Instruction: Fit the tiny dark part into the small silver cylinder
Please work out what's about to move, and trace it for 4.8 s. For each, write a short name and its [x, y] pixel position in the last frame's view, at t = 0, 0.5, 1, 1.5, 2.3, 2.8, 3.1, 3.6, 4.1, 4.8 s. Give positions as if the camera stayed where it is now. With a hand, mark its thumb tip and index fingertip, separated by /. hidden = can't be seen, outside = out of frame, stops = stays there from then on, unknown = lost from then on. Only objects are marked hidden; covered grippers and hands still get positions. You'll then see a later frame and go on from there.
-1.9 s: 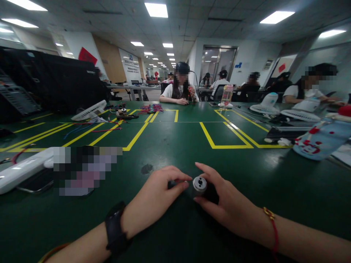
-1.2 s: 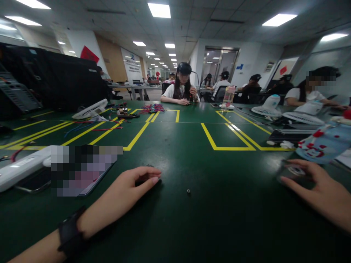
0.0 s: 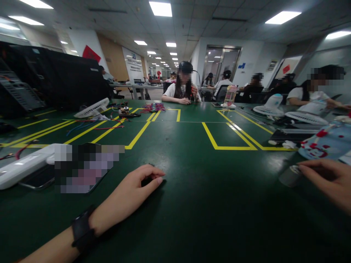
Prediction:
small silver cylinder: [290, 176] [278, 170] [197, 183] [201, 184] [296, 173] [301, 176] [301, 176] [301, 176] [301, 176] [208, 190]
tiny dark part: hidden hidden [195, 179] [200, 181] [188, 190] [188, 190] hidden hidden hidden hidden
left hand: [162, 177]/[166, 176] [163, 178]/[167, 178] [169, 175]/[174, 171] [189, 182]/[196, 181] [155, 180]/[161, 174] [159, 176]/[162, 174] [158, 180]/[162, 177] [159, 181]/[164, 177] stops

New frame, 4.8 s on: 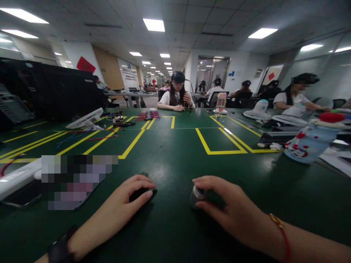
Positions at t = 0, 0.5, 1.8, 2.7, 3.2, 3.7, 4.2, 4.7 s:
small silver cylinder: [197, 196] [192, 193] [285, 174] [279, 174] [279, 174] [263, 169] [192, 193] [194, 194]
tiny dark part: hidden [193, 187] [184, 201] hidden hidden hidden [194, 190] [195, 188]
left hand: [152, 192]/[158, 188] [190, 186]/[195, 189] [144, 181]/[149, 177] [150, 186]/[155, 184] [150, 187]/[155, 183] [151, 187]/[156, 184] [164, 181]/[168, 178] [191, 181]/[196, 186]
right hand: [206, 205]/[199, 186] [193, 209]/[193, 174] [281, 173]/[287, 162] unknown

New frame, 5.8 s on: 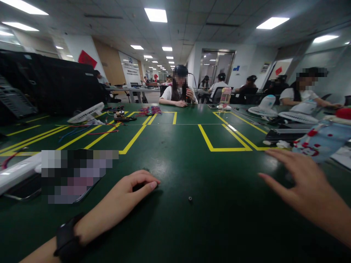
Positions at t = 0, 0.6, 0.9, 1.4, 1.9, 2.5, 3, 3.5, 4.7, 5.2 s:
small silver cylinder: [291, 178] [291, 178] [291, 178] [291, 178] [291, 178] [291, 178] [291, 178] [298, 176] [203, 195] [253, 175]
tiny dark part: [190, 199] hidden hidden hidden hidden hidden hidden hidden [203, 189] [190, 203]
left hand: [157, 185]/[161, 187] [156, 188]/[160, 188] [156, 187]/[160, 188] [155, 186]/[160, 188] [156, 186]/[160, 189] [155, 188]/[160, 189] [155, 189]/[160, 191] [154, 187]/[159, 190] [184, 192]/[191, 191] [157, 190]/[164, 174]
right hand: [263, 178]/[266, 153] [258, 162]/[253, 158] [295, 154]/[292, 150] [297, 163]/[296, 155] [305, 163]/[307, 158] [304, 164]/[304, 157] [307, 163]/[306, 160] [302, 170]/[301, 163] [202, 207]/[194, 182] [248, 182]/[248, 162]

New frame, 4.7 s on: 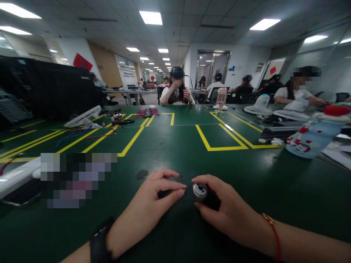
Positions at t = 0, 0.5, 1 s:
small silver cylinder: [200, 192] [248, 172] [307, 171]
tiny dark part: [201, 188] [188, 201] [188, 201]
left hand: [182, 191]/[189, 190] [156, 190]/[163, 174] [155, 196]/[162, 178]
right hand: [200, 205]/[192, 181] [244, 179]/[243, 160] unknown

